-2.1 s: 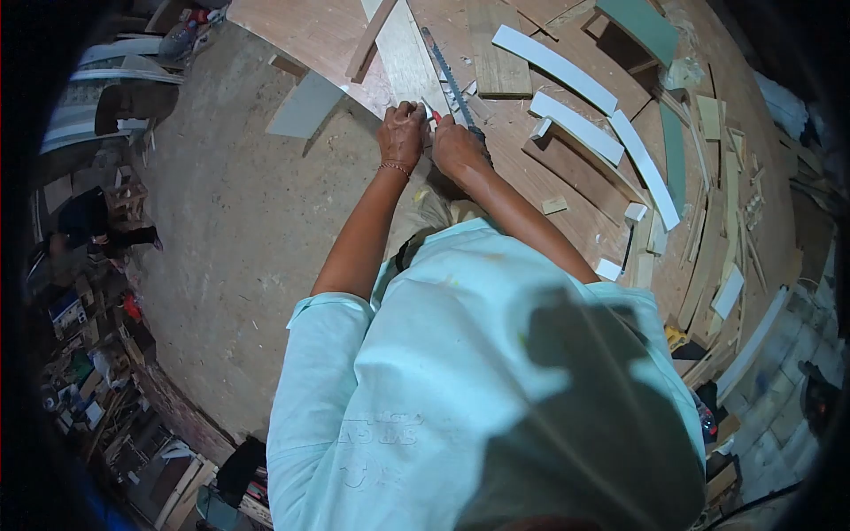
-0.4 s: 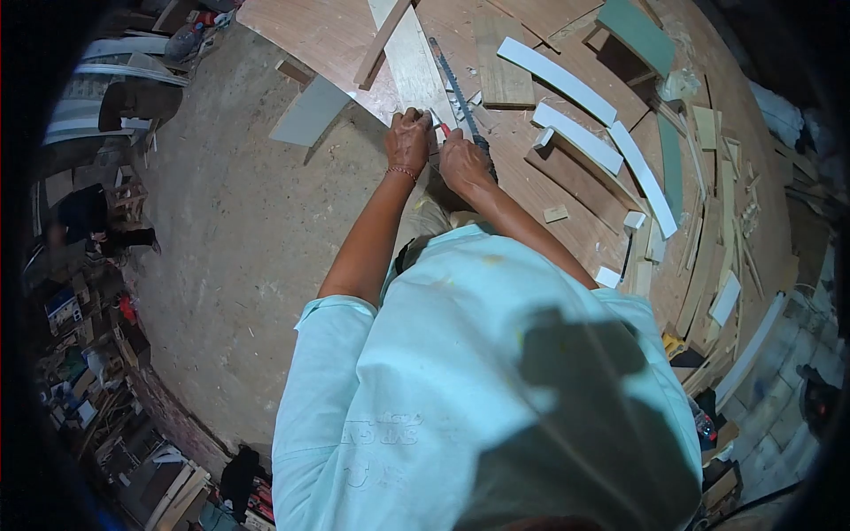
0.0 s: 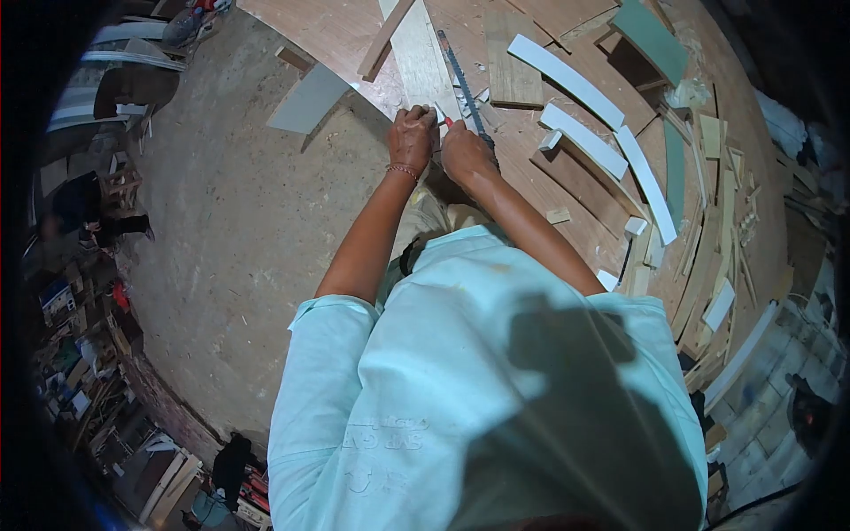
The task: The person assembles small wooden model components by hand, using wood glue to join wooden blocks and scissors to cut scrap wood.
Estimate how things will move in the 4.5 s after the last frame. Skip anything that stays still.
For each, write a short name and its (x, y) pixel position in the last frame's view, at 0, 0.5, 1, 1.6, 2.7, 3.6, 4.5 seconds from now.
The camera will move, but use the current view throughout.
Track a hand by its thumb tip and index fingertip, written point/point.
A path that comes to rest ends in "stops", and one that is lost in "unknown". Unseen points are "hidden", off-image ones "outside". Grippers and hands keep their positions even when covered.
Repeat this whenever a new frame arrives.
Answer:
red utility knife: (449, 122) (451, 127) (453, 131) (456, 135) (455, 129) (459, 136) (462, 143)
right hand: (454, 133)/(461, 133) (451, 139)/(464, 139) (448, 148)/(464, 146) (451, 149)/(467, 146) (458, 143)/(468, 142) (462, 147)/(468, 149) (459, 156)/(473, 153)

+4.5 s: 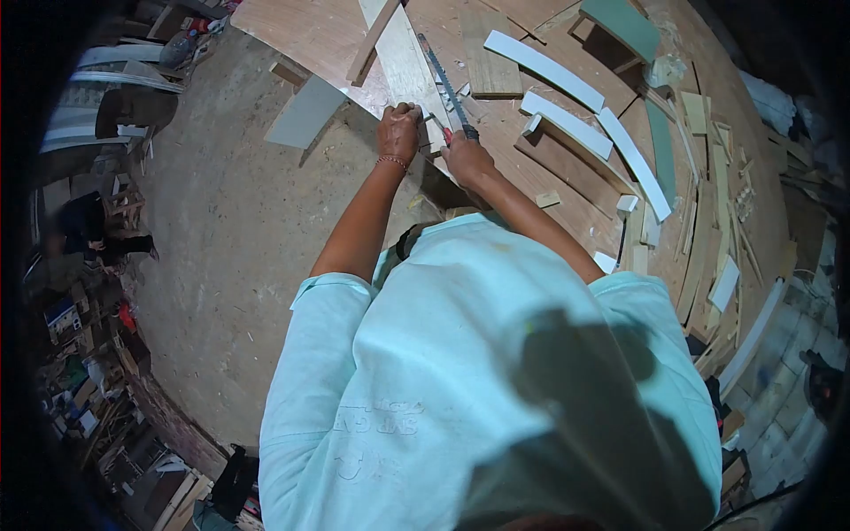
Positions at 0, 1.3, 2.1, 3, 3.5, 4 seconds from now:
red utility knife: (446, 134) (436, 123) (434, 116) (446, 133) (447, 130) (435, 114)
right hand: (443, 146)/(458, 143) (431, 137)/(449, 135) (432, 127)/(446, 126) (442, 146)/(458, 142) (445, 145)/(462, 140) (437, 128)/(450, 125)

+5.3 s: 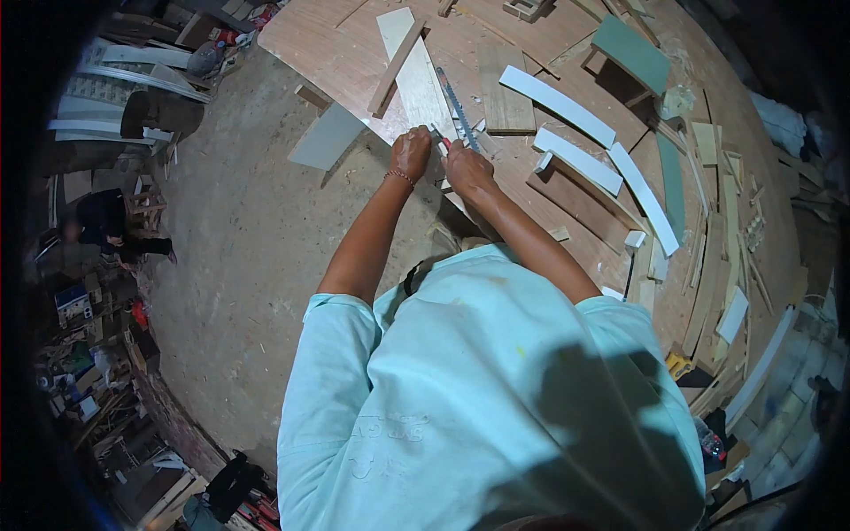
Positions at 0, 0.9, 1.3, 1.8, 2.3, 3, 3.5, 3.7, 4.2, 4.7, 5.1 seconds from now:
red utility knife: (446, 143) (446, 142) (446, 147) (466, 160) (461, 167) (458, 162) (455, 156) (463, 155) (465, 160) (458, 159) (464, 166)
small white-faced wooden block: (433, 135) (433, 134) (434, 137) (438, 149) stops
left hand: (424, 140)/(421, 139) (421, 138)/(420, 138) (423, 142)/(421, 140) (431, 162)/(431, 159) (434, 159)/(434, 147) (429, 158)/(430, 151) stops
right hand: (444, 158)/(459, 154) (446, 150)/(457, 152) (449, 155)/(458, 159) (460, 173)/(479, 169) (457, 179)/(474, 178) (450, 172)/(466, 172) (452, 168)/(468, 166) (457, 165)/(473, 163) (461, 171)/(478, 171) (455, 170)/(471, 169) (460, 178)/(476, 176)

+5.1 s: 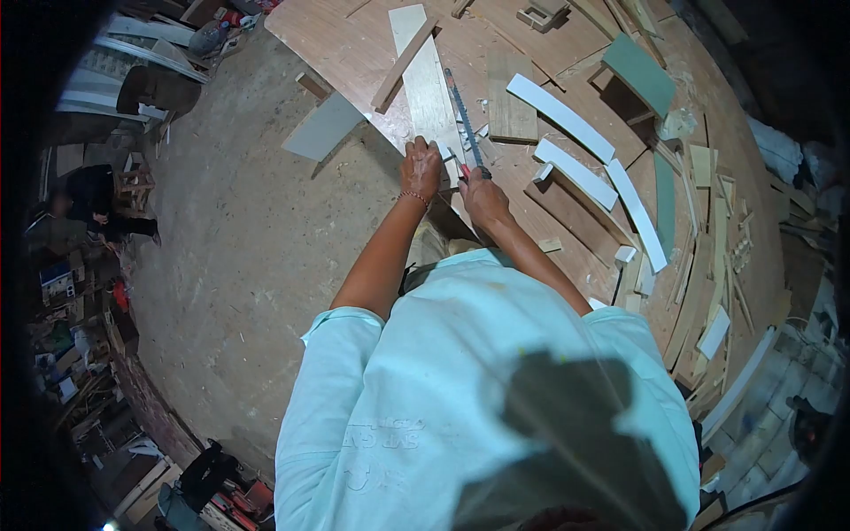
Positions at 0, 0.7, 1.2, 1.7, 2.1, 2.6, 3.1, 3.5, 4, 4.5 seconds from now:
red utility knife: (465, 170) (460, 161) (455, 157) (470, 177) (460, 158) (456, 156) (472, 176) (480, 152) (482, 126) (482, 132)
left hand: (431, 158)/(430, 155) (431, 158)/(430, 153) (432, 156)/(430, 152) (432, 157)/(430, 153) (431, 154)/(429, 150) (431, 157)/(429, 152) (428, 156)/(427, 152) (445, 161)/(435, 144) (459, 155)/(455, 146) (436, 161)/(435, 138)
right hand: (461, 182)/(476, 181) (455, 172)/(472, 173) (451, 169)/(466, 169) (465, 188)/(482, 188) (457, 169)/(474, 169) (453, 167)/(468, 168) (466, 185)/(480, 184) (471, 164)/(485, 168) (463, 149)/(463, 143) (482, 147)/(477, 154)

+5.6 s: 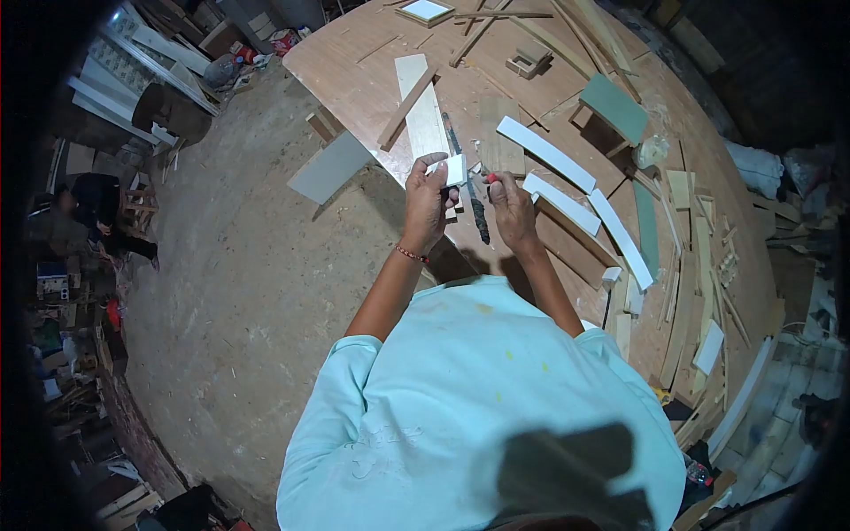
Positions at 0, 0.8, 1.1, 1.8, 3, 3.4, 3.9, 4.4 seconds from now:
red utility knife: (490, 178) (487, 193) (486, 191) (478, 188) (483, 189) (481, 187) (485, 189) (484, 196)
right hand: (496, 180)/(492, 180) (477, 196)/(489, 189) (476, 193)/(489, 184) (471, 190)/(483, 190) (477, 192)/(486, 191) (476, 187)/(486, 184) (488, 187)/(491, 191) (476, 198)/(486, 188)

